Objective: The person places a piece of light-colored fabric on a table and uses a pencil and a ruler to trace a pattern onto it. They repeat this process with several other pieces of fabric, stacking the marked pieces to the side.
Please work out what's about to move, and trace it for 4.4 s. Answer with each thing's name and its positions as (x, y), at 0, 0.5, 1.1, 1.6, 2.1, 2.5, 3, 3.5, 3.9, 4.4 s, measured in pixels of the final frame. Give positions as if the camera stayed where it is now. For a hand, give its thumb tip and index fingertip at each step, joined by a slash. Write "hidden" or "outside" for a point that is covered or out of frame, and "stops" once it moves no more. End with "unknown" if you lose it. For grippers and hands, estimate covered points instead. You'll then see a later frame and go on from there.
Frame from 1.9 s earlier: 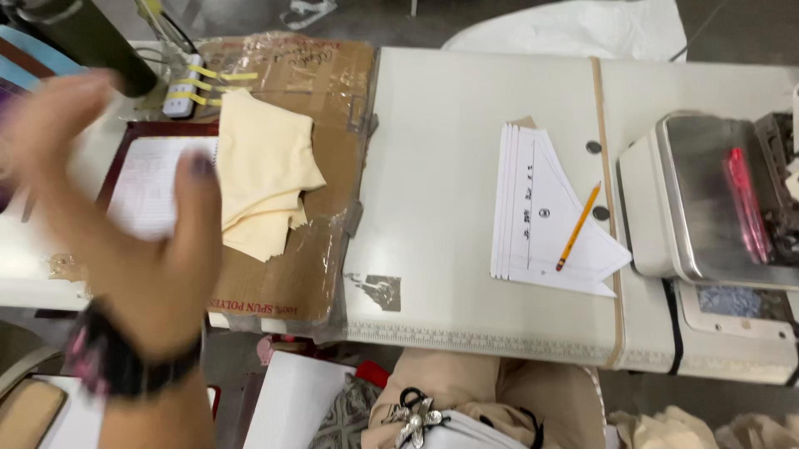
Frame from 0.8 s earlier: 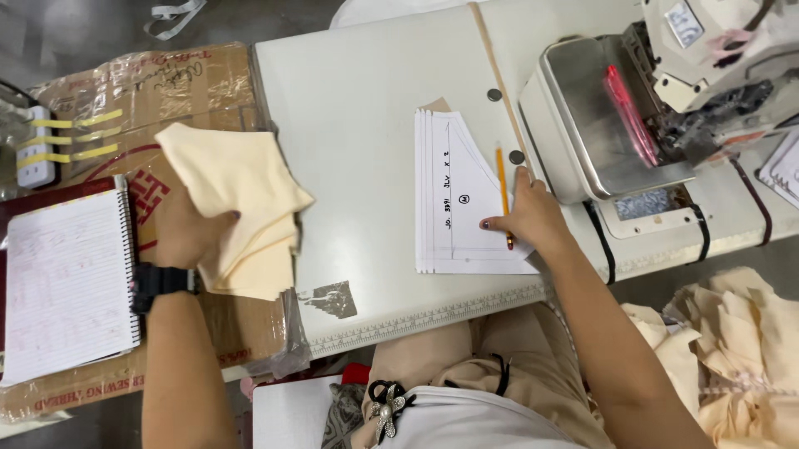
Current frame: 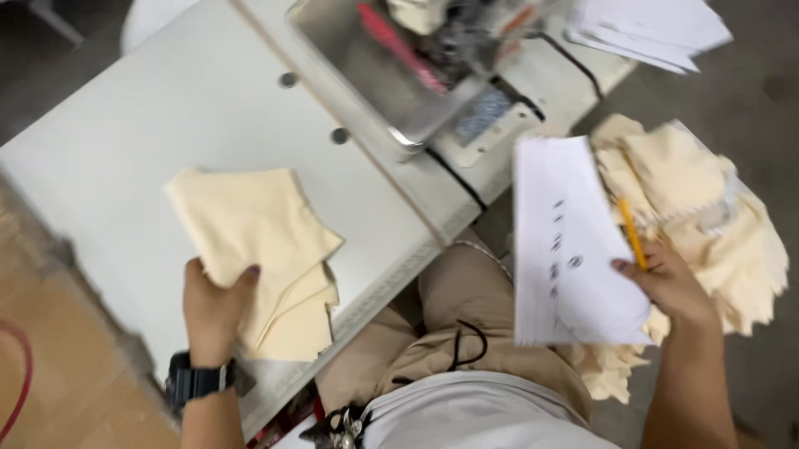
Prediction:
yellow pencil: (632, 233) (614, 263) (628, 226) (606, 217) (405, 290) (281, 310) (382, 374) (373, 220) (364, 316) (343, 268)
white and beige card pattern: (571, 252) (602, 274) (597, 227) (590, 228) (570, 252) (570, 252) hidden hidden hidden hidden
cream fabric piece: (256, 237) (248, 220) (240, 224) (206, 255) (199, 269) (201, 258) (78, 447) (256, 278) (249, 274) (258, 277)
cream fabric piece: (293, 322) (301, 314) (301, 314) (301, 314) (237, 284) (243, 246) (240, 424) (255, 287) (242, 285) (265, 281)
left hand: (253, 275)/(219, 269) (296, 257)/(249, 229) (302, 243)/(280, 214) (94, 282)/(121, 267) (107, 305)/(124, 290) (127, 276)/(147, 251) outside (251, 258)/(229, 226) (185, 317)/(137, 319) (212, 327)/(191, 320)
right hand: (611, 270)/(613, 280) (622, 282)/(618, 281) (640, 251)/(639, 244) (622, 240)/(614, 221) (411, 289)/(389, 277) (302, 325)/(304, 271) (345, 368)/(336, 353) (397, 235)/(406, 196) (328, 289)/(316, 276) (332, 258)/(339, 246)

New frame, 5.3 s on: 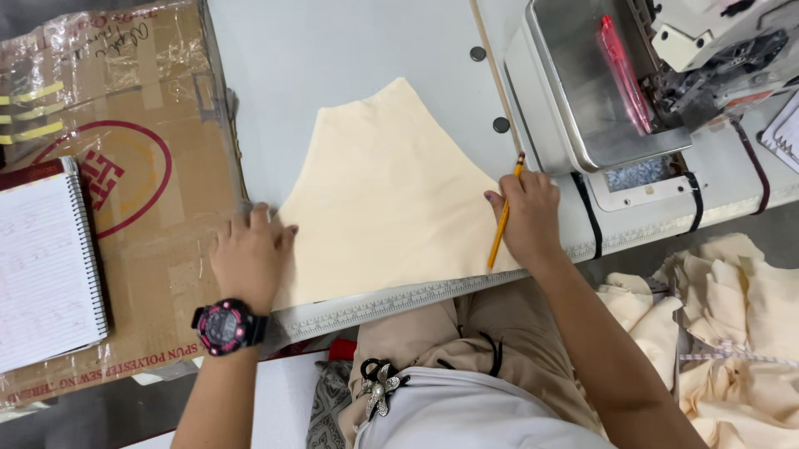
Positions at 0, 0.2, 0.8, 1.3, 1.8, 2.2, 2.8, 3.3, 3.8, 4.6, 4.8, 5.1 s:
yellow pencil: (504, 213) (444, 231) (401, 154) (493, 252) (645, 379) outside (561, 367) (479, 354) (498, 356) (549, 252) (553, 300) (541, 306)
white and beige card pattern: hidden hidden hidden hidden (672, 332) (703, 370) (442, 191) (379, 173) (361, 175) (393, 213) stops
left hand: (296, 237)/(265, 217) (393, 224)/(368, 179) (385, 188)/(366, 151) (374, 161)/(345, 123) (285, 198)/(265, 214) (344, 248)/(340, 223) (456, 312)/(461, 276) (428, 327)/(412, 245) (436, 330)/(410, 253) (286, 246)/(282, 226) stops
right hand: (490, 200)/(506, 199) (435, 210)/(442, 198) (389, 151)/(398, 136) (481, 237)/(486, 218) (651, 371)/(666, 376) (771, 447)/(769, 427) (522, 358)/(563, 362) (437, 356)/(466, 334) (453, 338)/(473, 331) (528, 247)/(557, 255) (528, 286)/(557, 296) (523, 285)/(545, 303)

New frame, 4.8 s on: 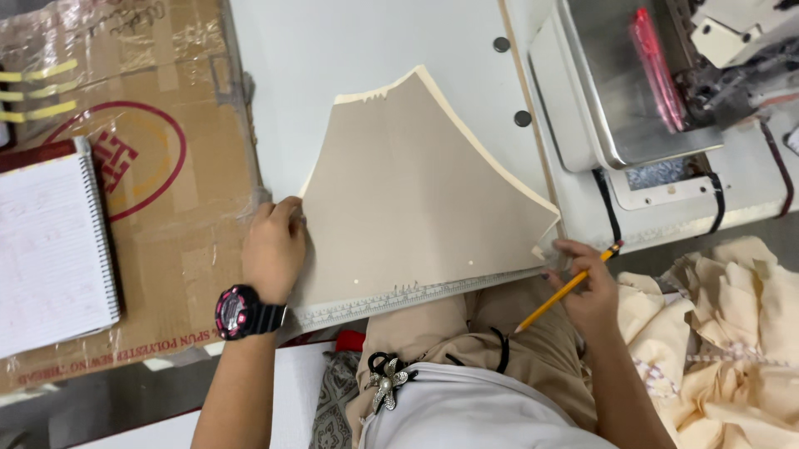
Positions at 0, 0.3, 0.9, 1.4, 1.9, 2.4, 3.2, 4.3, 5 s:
left hand: (299, 228)/(298, 210) (296, 223)/(299, 206) (339, 307)/(305, 224) (332, 307)/(299, 227) (306, 309)/(259, 248) (304, 306)/(257, 253) (301, 309)/(263, 253) (300, 308)/(265, 255) (288, 299)/(246, 238)
right hand: (543, 274)/(572, 284) (537, 273)/(559, 292) (536, 271)/(563, 283) (535, 264)/(558, 280) (542, 267)/(562, 281) (546, 267)/(565, 280) (549, 268)/(568, 281) (547, 271)/(561, 279) (554, 275)/(559, 271)

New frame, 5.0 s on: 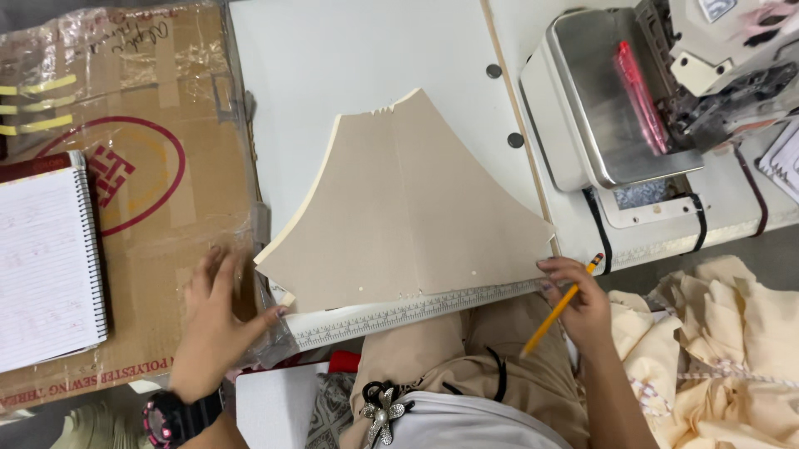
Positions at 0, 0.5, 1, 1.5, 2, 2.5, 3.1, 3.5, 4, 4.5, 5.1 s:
yellow pencil: (561, 307) (628, 316) (531, 295) (523, 277) (495, 239) (604, 238) (452, 105) (419, 100) (416, 77) (448, 73) (498, 139)
left hand: (286, 316)/(244, 254) (403, 273)/(401, 224) (406, 281)/(405, 227) (402, 284)/(404, 228) (402, 285)/(404, 226) (405, 284)/(401, 223) (410, 190)/(387, 143) (409, 193)/(392, 141) (407, 193)/(392, 143) (408, 192)/(393, 141) (414, 189)/(395, 136)
right hand: (549, 291)/(554, 288) (612, 288)/(577, 261) (492, 278)/(487, 269) (467, 282)/(463, 285) (477, 280)/(492, 234) (621, 288)/(577, 258) (427, 111)/(424, 107) (389, 106)/(383, 97) (380, 98)/(387, 99) (403, 90)/(408, 92) (443, 162)/(446, 159)

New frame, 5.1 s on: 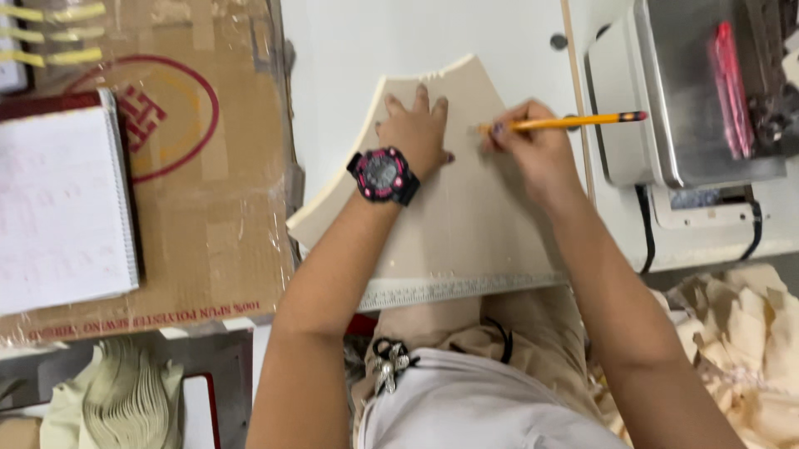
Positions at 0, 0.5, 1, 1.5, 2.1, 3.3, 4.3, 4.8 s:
yellow pencil: (562, 122) (510, 246) (488, 259) (521, 248) (570, 215) (795, 391) (525, 189) (526, 191)
white and beige card pattern: (439, 187) (439, 187) (439, 187) (439, 187) (439, 187) (646, 278) (440, 192) (441, 196)
cream fabric piece: (432, 185) (432, 185) (432, 185) (432, 185) (432, 185) (431, 174) (223, 105) (223, 105)
left hand: (456, 166)/(443, 106) (436, 264)/(431, 186) (430, 278)/(427, 199) (429, 277)/(427, 199) (431, 274)/(424, 199) (388, 94)/(393, 84) (318, 196)/(306, 181) (321, 220)/(310, 219)
right hand: (494, 142)/(498, 139) (457, 269)/(466, 268) (446, 279)/(453, 278) (470, 269)/(475, 269) (554, 203)/(557, 198) (755, 347)/(779, 368) (529, 191)/(531, 186) (532, 191)/(531, 186)

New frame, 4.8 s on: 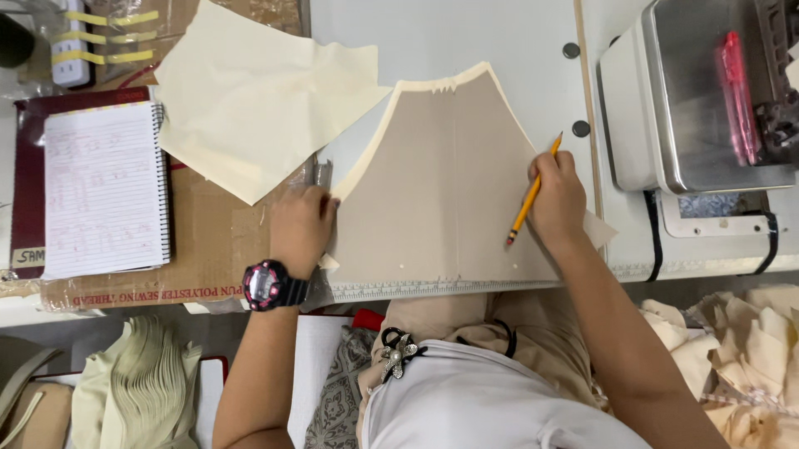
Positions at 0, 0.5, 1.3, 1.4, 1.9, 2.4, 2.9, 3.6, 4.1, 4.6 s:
yellow pencil: (534, 191) (533, 183) (529, 181) (534, 181) (597, 306) (606, 300) (493, 254) (484, 282) (515, 245) (547, 219)
left hand: (337, 210)/(327, 209) (310, 213)/(308, 211) (395, 287)/(403, 213) (397, 286)/(406, 211) (394, 282)/(399, 210) (416, 273)/(416, 207) (427, 270)/(428, 206) (429, 270)/(429, 204) (429, 269)/(431, 202) (430, 269)/(432, 198)
right hand: (540, 192)/(538, 186) (541, 182)/(539, 179) (536, 180)/(536, 174) (540, 182)/(543, 177) (571, 283)/(583, 291) (549, 278)/(536, 268) (451, 265)/(459, 269) (450, 277)/(452, 282) (471, 260)/(477, 264) (482, 236)/(486, 229)

